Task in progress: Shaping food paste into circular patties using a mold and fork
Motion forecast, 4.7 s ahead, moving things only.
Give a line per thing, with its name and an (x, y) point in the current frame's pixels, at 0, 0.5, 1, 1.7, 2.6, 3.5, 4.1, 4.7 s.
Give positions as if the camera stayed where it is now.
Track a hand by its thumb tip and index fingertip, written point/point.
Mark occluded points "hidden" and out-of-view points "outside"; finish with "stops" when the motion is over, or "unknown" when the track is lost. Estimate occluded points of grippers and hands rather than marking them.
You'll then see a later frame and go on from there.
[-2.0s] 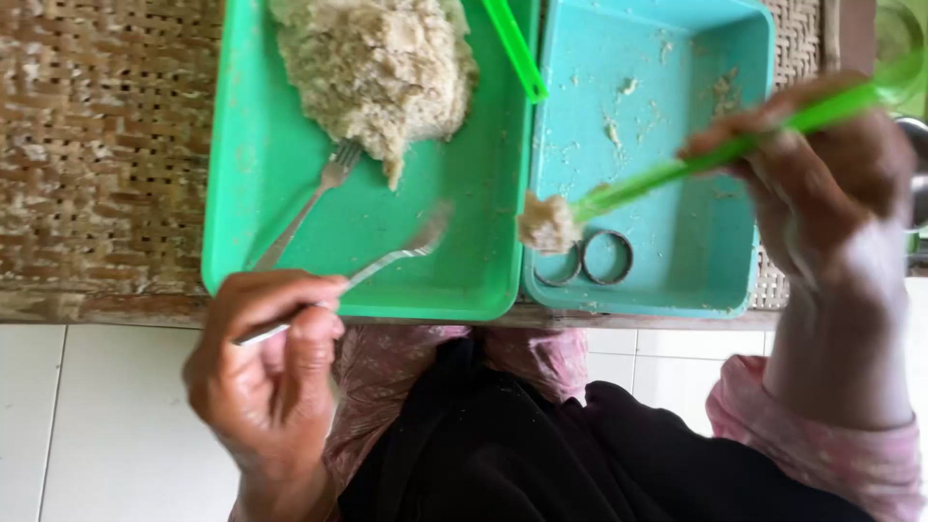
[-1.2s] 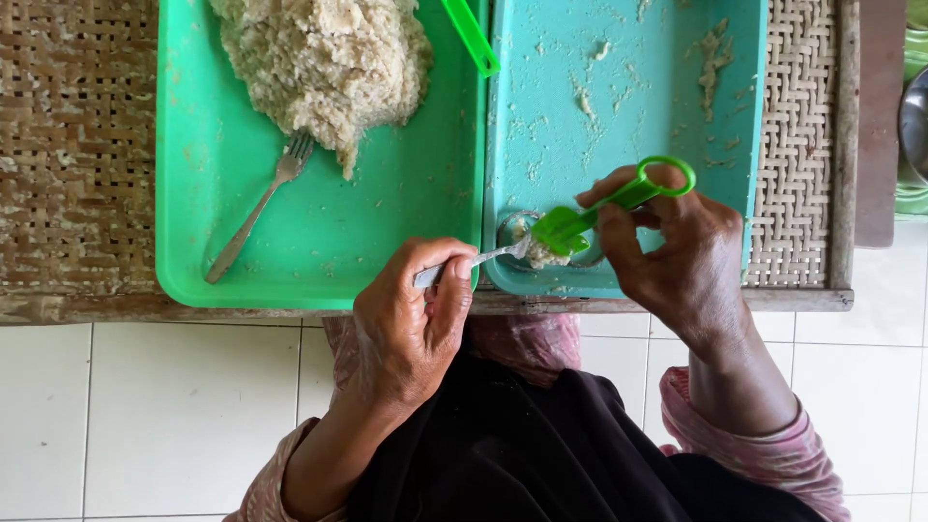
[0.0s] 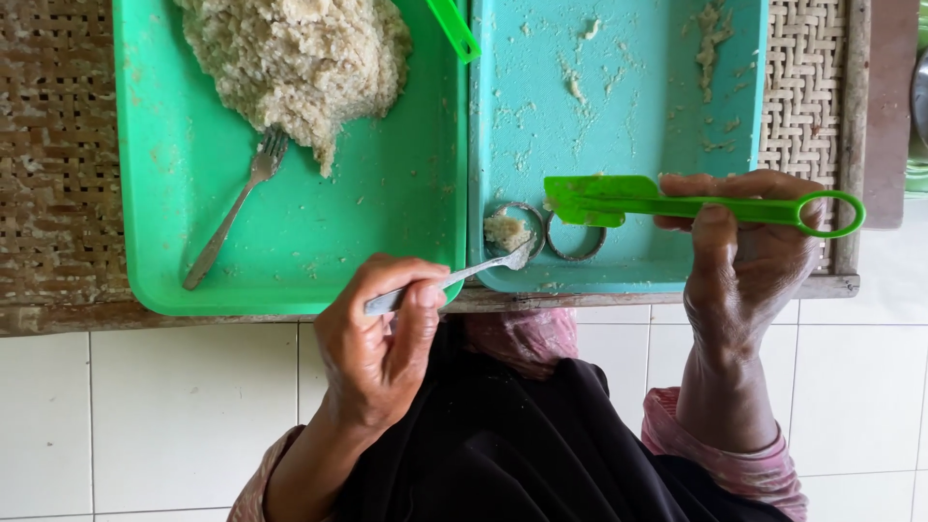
green plastic spatula: (699, 207) (646, 221) (706, 200) (650, 207) (676, 205) outside outside (418, 22)
light silver fork: (454, 277) (435, 265) (449, 262) (398, 258) (407, 266) (216, 213) (227, 208) (223, 218)
left hand: (435, 287)/(433, 270) (424, 271)/(419, 257) (435, 268)/(434, 254) (372, 270)/(369, 254) (385, 276)/(383, 264) (196, 227)/(187, 214) (211, 223)/(202, 210) (204, 237)/(188, 225)
right hand: (705, 211)/(740, 182) (658, 227)/(664, 197) (718, 206)/(736, 175) (644, 207)/(657, 184) (660, 183)/(670, 159) outside outside outside

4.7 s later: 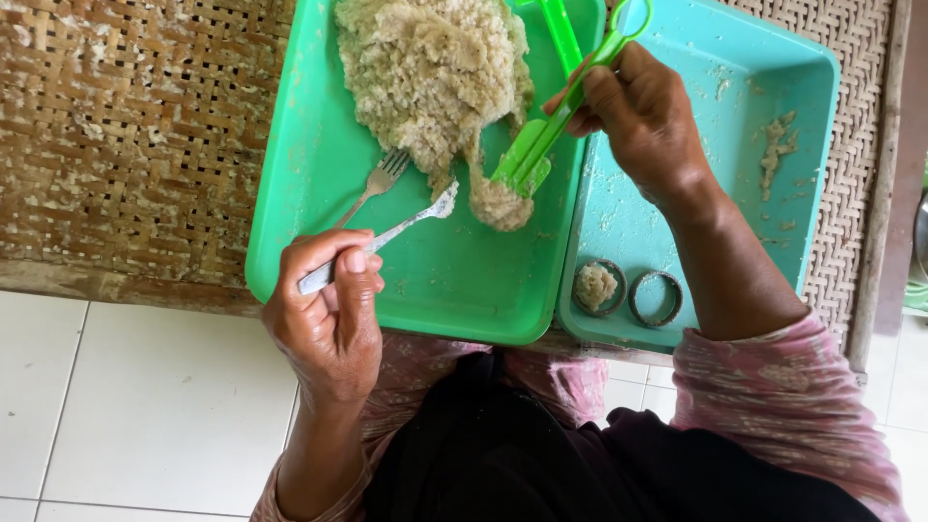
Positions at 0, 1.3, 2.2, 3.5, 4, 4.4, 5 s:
green plastic spatula: (566, 107) (745, 342) (797, 337) (818, 358) (835, 302) (522, 245) (503, 259)
light silver fork: (383, 238) (653, 326) (634, 311) (642, 306) (558, 298) (276, 260) (201, 284)
small portion of pale food paste: (500, 204) (641, 288) (671, 292) stops
left hand: (363, 252)/(352, 239) (637, 336)/(639, 320) (613, 320)/(622, 305) (630, 315)/(639, 299) (531, 313)/(533, 279) (216, 302)/(228, 283) (108, 354)/(127, 333)
right hand: (588, 78)/(583, 90) (754, 354)/(776, 350) (839, 354)/(851, 342) (846, 372)/(860, 361) outside (578, 274)/(515, 264) (357, 222)/(343, 222)

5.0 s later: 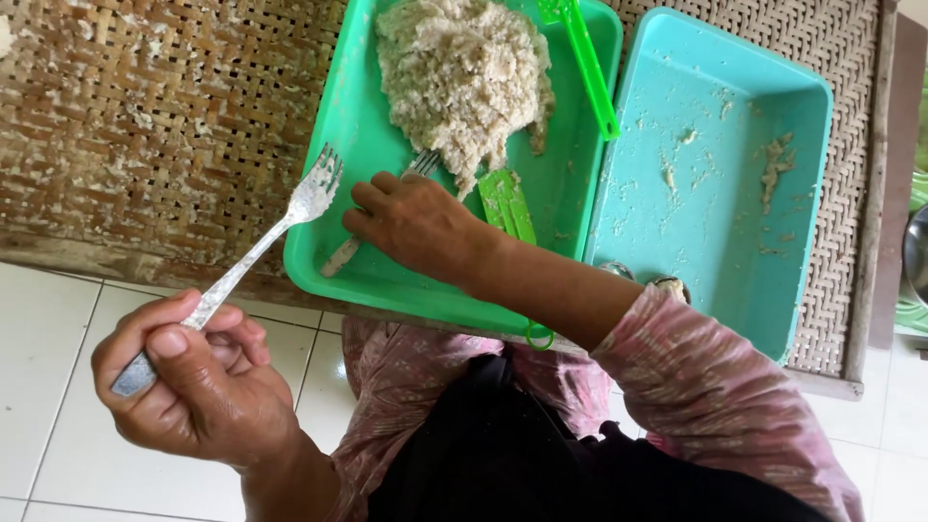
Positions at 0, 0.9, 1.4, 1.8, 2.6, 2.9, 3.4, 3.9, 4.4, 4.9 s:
light silver fork: (242, 267) (658, 330) (649, 325) (630, 314) (652, 328) (647, 328) (631, 308) (622, 299) (642, 315) (637, 322)
dark metal fork: (377, 215) (818, 365) (758, 328) (758, 326) (741, 340) (777, 364) (755, 353) (739, 361) (769, 354) (756, 339)
small portion of pale food paste: (670, 289) (674, 306) (654, 305) (656, 306) (640, 303) (660, 306) (666, 309) (663, 308) (672, 307) (652, 306)
left hand: (156, 329)/(173, 310) (647, 339)/(653, 324) (636, 336)/(639, 321) (614, 324)/(615, 308) (642, 333)/(646, 320) (636, 339)/(644, 324) (618, 315)/(619, 301) (602, 309)/(605, 294) (632, 324)/(634, 310) (626, 330)/(627, 317)
right hand: (380, 217)/(367, 215) (813, 358)/(844, 350) (751, 320)/(770, 316) (748, 325)/(771, 319) (732, 339)/(750, 329) (773, 357)/(787, 353) (746, 351)/(763, 346) (724, 355)/(737, 348) (760, 351)/(777, 342) (758, 338)/(765, 329)

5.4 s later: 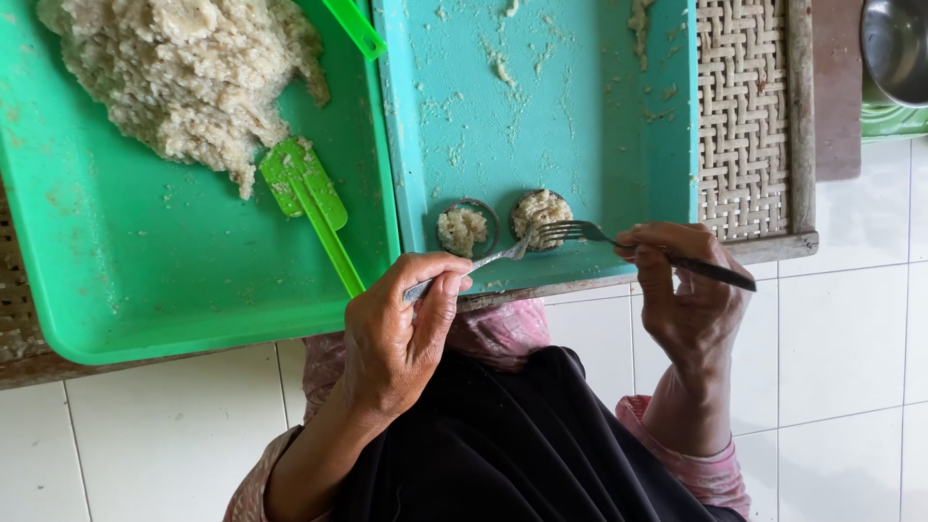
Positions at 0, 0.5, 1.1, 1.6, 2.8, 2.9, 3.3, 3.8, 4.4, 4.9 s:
light silver fork: (468, 268) (481, 260) (428, 244) (400, 256) (245, 188) (248, 186) (244, 218) (403, 287) (434, 269) (391, 275)
dark metal fork: (641, 251) (659, 239) (632, 239) (649, 248) (371, 61) (370, 67) (424, 98) (604, 234) (603, 254) (593, 244)
small portion of pale food paste: (461, 229) (461, 229) (461, 229) (461, 229) (461, 229) (461, 229) (461, 229) (476, 240) stops
left hand: (459, 274)/(470, 266) (471, 275)/(467, 258) (407, 260)/(407, 240) (377, 275)/(378, 258) (238, 203)/(228, 186) (245, 198)/(232, 181) (233, 236)/(225, 215) (397, 303)/(390, 284) (426, 283)/(426, 265) (374, 295)/(372, 274)
right hand: (638, 237)/(633, 234) (656, 228)/(659, 220) (626, 234)/(626, 222) (644, 241)/(650, 222) (362, 72)/(349, 56) (357, 83)/(344, 67) (408, 103)/(402, 94) (582, 233)/(585, 220) (590, 257)/(595, 240) (581, 249)/(591, 239)

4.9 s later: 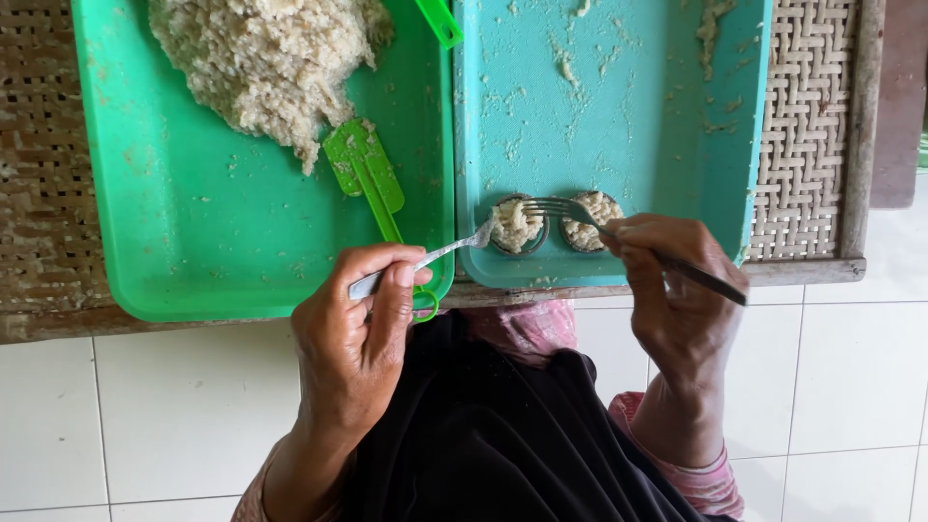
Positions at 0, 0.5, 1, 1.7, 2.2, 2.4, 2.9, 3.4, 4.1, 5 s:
light silver fork: (431, 257) (446, 249) (436, 259) (465, 267) (439, 263) (438, 263) (434, 263) (449, 252) (437, 267) (399, 265)
dark metal fork: (631, 244) (609, 247) (646, 238) (636, 268) (626, 264) (620, 261) (617, 232) (626, 238) (640, 243) (597, 234)
left hand: (412, 275)/(411, 255) (439, 263)/(434, 245) (424, 272)/(422, 255) (453, 279)/(451, 263) (426, 274)/(422, 261) (428, 273)/(423, 256) (422, 275)/(420, 258) (442, 263)/(437, 246) (425, 279)/(423, 262) (379, 279)/(379, 262)
right hand: (618, 247)/(630, 238) (599, 250)/(606, 242) (645, 234)/(647, 222) (625, 273)/(632, 267) (618, 274)/(622, 266) (607, 268)/(615, 264) (605, 231)/(610, 224) (619, 240)/(619, 229) (638, 247)/(641, 234) (584, 231)/(586, 219)

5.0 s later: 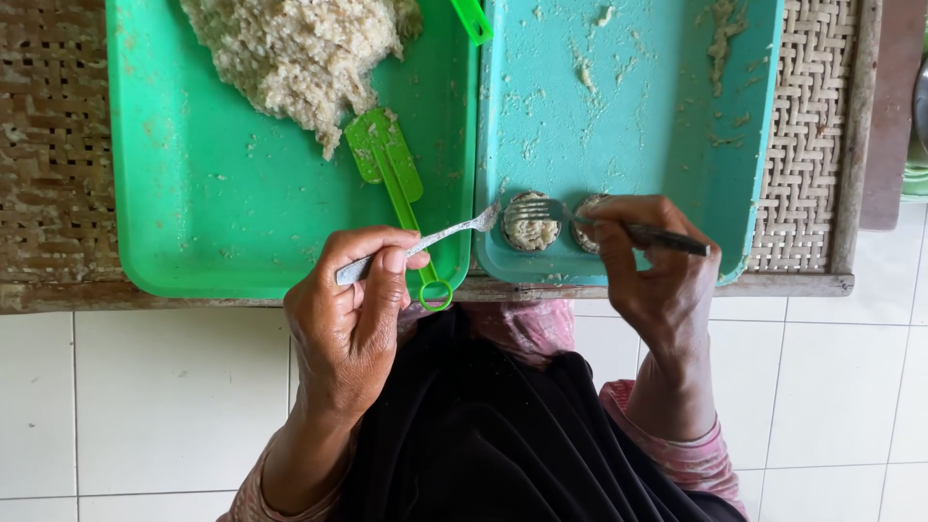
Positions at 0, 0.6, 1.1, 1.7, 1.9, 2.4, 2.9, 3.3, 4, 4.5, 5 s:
light silver fork: (422, 244) (465, 248) (444, 247) (453, 248) (482, 246) (538, 244) (590, 243) (584, 237) (545, 222) (539, 225) (522, 225)
dark metal fork: (609, 226) (641, 236) (677, 237) (622, 246) (650, 238) (729, 265) (723, 266) (755, 272) (714, 232) (715, 244) (698, 232)
small portion of pale food paste: (531, 222) (534, 221) (535, 220) (534, 221) (539, 223) (549, 216) stops
small portion of pale food paste: (590, 223) (590, 223) (590, 223) (590, 223) (590, 223) (606, 219) (607, 220) (613, 219) (603, 223) stops
left hand: (403, 256)/(402, 240) (457, 260)/(452, 244) (430, 259)/(429, 247) (439, 260)/(441, 244) (476, 255)/(473, 236) (532, 253)/(532, 235) (588, 249)/(591, 234) (576, 236)/(586, 229) (528, 217)/(536, 211) (524, 221)/(532, 214) (508, 230)/(507, 216)
right hand: (596, 224)/(599, 211) (638, 232)/(636, 220) (662, 234)/(666, 222) (613, 246)/(616, 230) (641, 240)/(648, 223) (726, 259)/(732, 248) (720, 257)/(724, 252) (747, 260)/(746, 263) (717, 219)/(712, 219) (711, 230)/(709, 230) (696, 223)/(703, 216)

